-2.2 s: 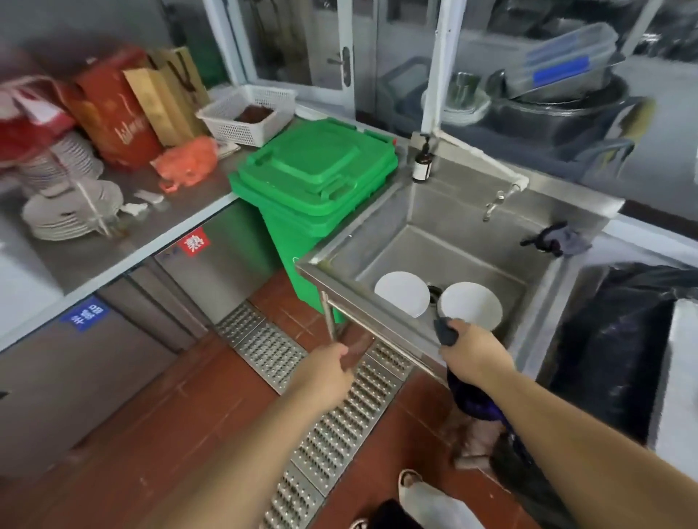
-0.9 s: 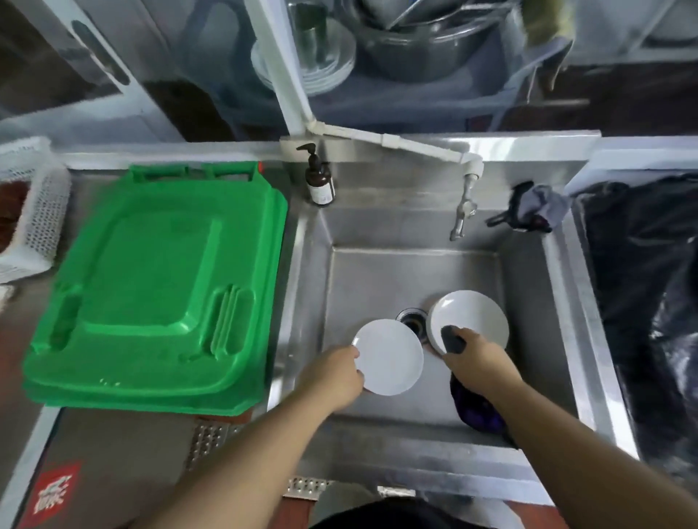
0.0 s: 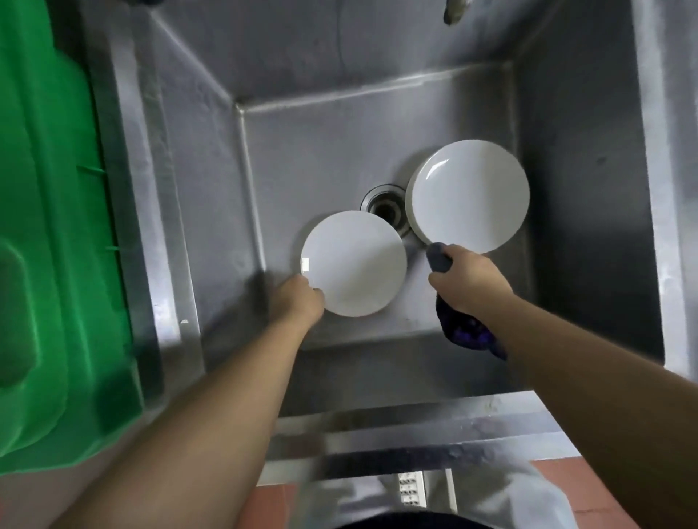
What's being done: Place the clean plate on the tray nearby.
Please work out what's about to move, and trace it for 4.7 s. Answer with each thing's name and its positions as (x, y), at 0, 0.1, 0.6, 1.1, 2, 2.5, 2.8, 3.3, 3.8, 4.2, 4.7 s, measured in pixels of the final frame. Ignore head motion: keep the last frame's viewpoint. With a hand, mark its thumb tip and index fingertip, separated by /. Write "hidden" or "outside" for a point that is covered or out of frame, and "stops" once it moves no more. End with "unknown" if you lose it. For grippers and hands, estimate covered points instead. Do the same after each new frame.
white round plate: (353, 263) (353, 263) (354, 264) (349, 266) (299, 277) (371, 236) hidden hidden hidden hidden hidden
gray and purple cloth: (460, 311) (455, 308) (442, 313) (444, 328) (506, 345) outside hidden hidden hidden hidden hidden
left hand: (311, 290)/(307, 290) (306, 287)/(303, 288) (306, 275)/(303, 275) (302, 285)/(297, 277) (268, 303)/(245, 263) (298, 344)/(253, 264) unknown
right hand: (439, 270)/(441, 261) (434, 269)/(436, 259) (425, 280)/(425, 272) (423, 294)/(425, 279) (482, 275)/(491, 261) outside unknown

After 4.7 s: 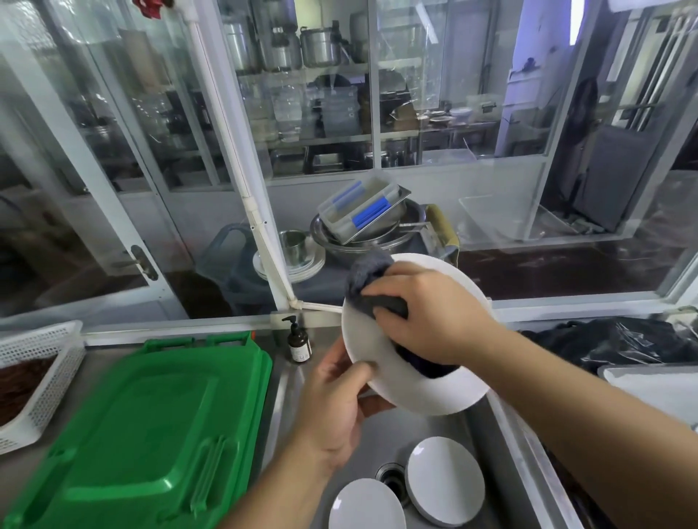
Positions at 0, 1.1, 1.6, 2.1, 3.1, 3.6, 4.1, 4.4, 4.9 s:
white round plate: (418, 334) (387, 317) (378, 345) (387, 339) (404, 359) (396, 333) (408, 349) (396, 332) (407, 324)
gray and purple cloth: (393, 311) (455, 343) (442, 330) (441, 319) (450, 322) (455, 334) (459, 315) (455, 314) (468, 318)
left hand: (380, 366)/(387, 335) (368, 371)/(349, 310) (328, 326)/(342, 321) (337, 332)/(349, 320) (351, 332)/(366, 339) (364, 341)/(372, 336) (355, 324)/(368, 328) (346, 321)/(355, 320) (350, 313)/(369, 316)
right hand: (382, 308)/(361, 299) (434, 304)/(442, 304) (446, 310)/(439, 306) (430, 303)/(431, 300) (440, 313)/(442, 287) (448, 321)/(458, 309) (450, 308)/(456, 280) (447, 303)/(458, 282) (455, 306)/(465, 288)

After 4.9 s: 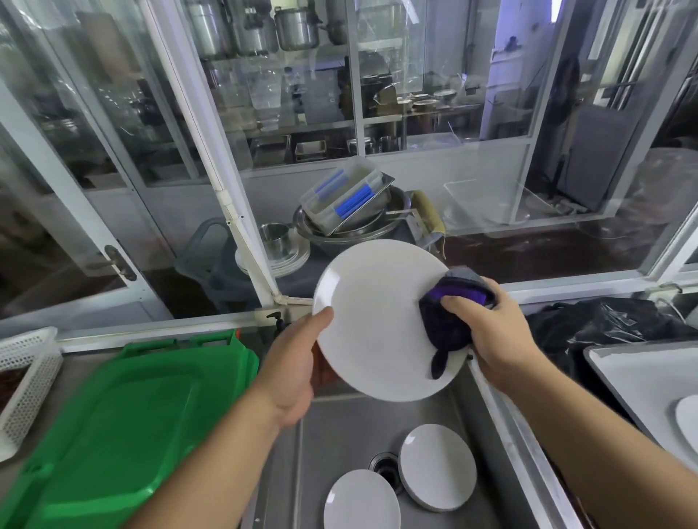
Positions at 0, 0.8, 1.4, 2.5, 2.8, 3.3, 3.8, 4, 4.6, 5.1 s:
white round plate: (389, 321) (368, 299) (369, 306) (361, 306) (387, 333) (372, 313) (400, 335) (408, 346) (381, 321) (405, 335)
gray and purple cloth: (453, 311) (426, 331) (435, 306) (417, 339) (390, 361) (413, 326) (375, 334) (392, 288) (419, 329) (438, 355)
left hand: (329, 313)/(349, 314) (342, 316)/(346, 309) (324, 304)/(334, 303) (331, 347)/(337, 317) (347, 371)/(364, 345) (350, 361)/(350, 348) (364, 375)/(376, 357) (375, 382)/(377, 377) (351, 367)/(351, 369) (348, 382)/(368, 336)
right hand: (439, 299)/(449, 280) (421, 319)/(426, 308) (425, 292)/(434, 276) (409, 338)/(427, 303) (385, 373)/(374, 321) (404, 317)/(413, 291) (370, 333)/(375, 300) (379, 284)/(389, 247) (423, 309)/(414, 303) (449, 274)/(398, 311)

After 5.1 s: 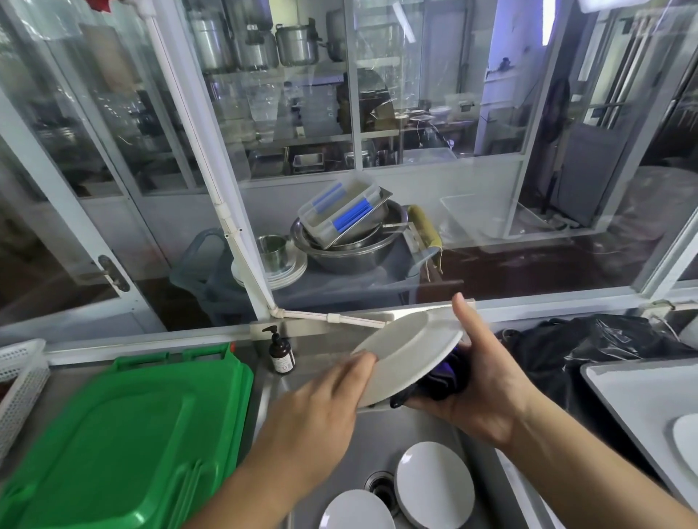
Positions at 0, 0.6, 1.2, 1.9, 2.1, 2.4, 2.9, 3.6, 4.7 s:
white round plate: (406, 356) (403, 350) (385, 351) (389, 372) (379, 373) (391, 376) (397, 375) (389, 366) (356, 364)
gray and purple cloth: (440, 377) (461, 391) (455, 392) (410, 345) (390, 334) (399, 330) (400, 303) (470, 379) (439, 388)
left hand: (348, 404)/(368, 356) (344, 396)/(374, 339) (330, 359)/(344, 351) (353, 382)/(359, 360) (350, 381)/(357, 360) (369, 386)/(378, 364) (374, 391)/(373, 374) (375, 404)/(358, 365) (314, 339)/(327, 334)
right hand: (450, 295)/(399, 331) (453, 331)/(406, 321) (482, 315)/(423, 332) (406, 360)/(391, 300) (391, 381)/(371, 323) (382, 359)/(379, 319) (401, 327)/(381, 298) (438, 318)/(432, 324) (427, 327)/(414, 333)

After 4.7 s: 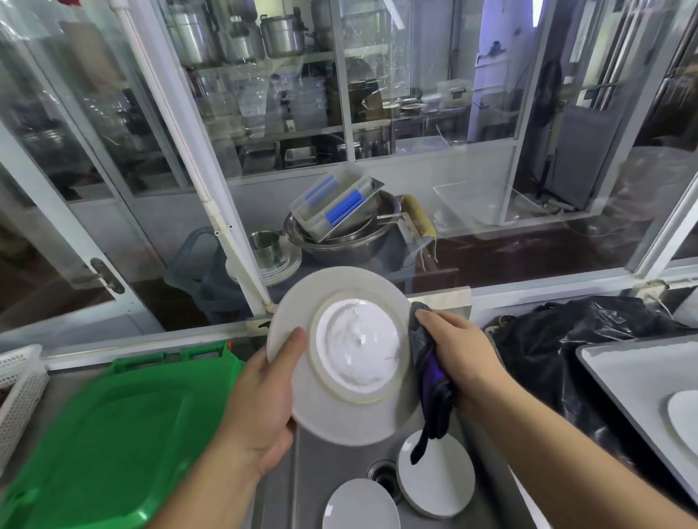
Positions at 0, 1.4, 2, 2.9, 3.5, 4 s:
white round plate: (347, 356) (360, 333) (369, 367) (376, 367) (379, 333) (369, 339)
gray and purple cloth: (432, 376) (425, 392) (456, 382) (471, 385) (443, 400) (456, 378)
left hand: (303, 333)/(316, 327) (322, 348)/(330, 329) (325, 333)/(338, 329) (320, 325)/(342, 326) (358, 356)/(361, 336) (321, 328)/(341, 314)
right hand: (418, 315)/(405, 323) (424, 337)/(418, 350) (433, 317)/(423, 329) (441, 314)/(430, 321) (440, 337)/(426, 346) (445, 314)/(431, 326)

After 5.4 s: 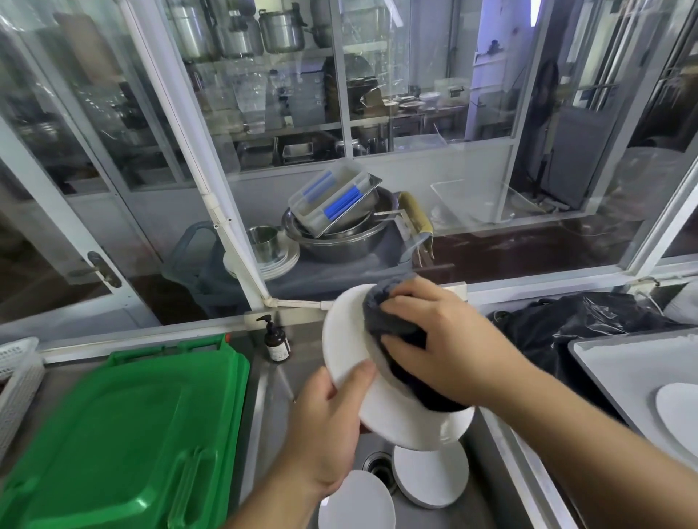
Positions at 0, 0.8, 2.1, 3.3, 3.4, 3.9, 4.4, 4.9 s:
white round plate: (397, 366) (396, 374) (358, 335) (440, 353) (451, 354) (461, 384) (544, 483) outside
gray and purple cloth: (406, 340) (401, 362) (447, 394) (510, 407) (525, 409) (556, 439) outside outside
left hand: (372, 358)/(373, 360) (377, 369)/(379, 361) (355, 344)/(359, 362) (448, 419)/(436, 365) (439, 387)/(437, 357) (376, 379)/(387, 370) (451, 426)/(474, 420) outside
right hand: (388, 338)/(381, 316) (385, 365)/(378, 349) (427, 344)/(425, 351) (506, 318)/(444, 329) (530, 322)/(456, 327) (548, 354)/(477, 355) (652, 520)/(641, 509) outside

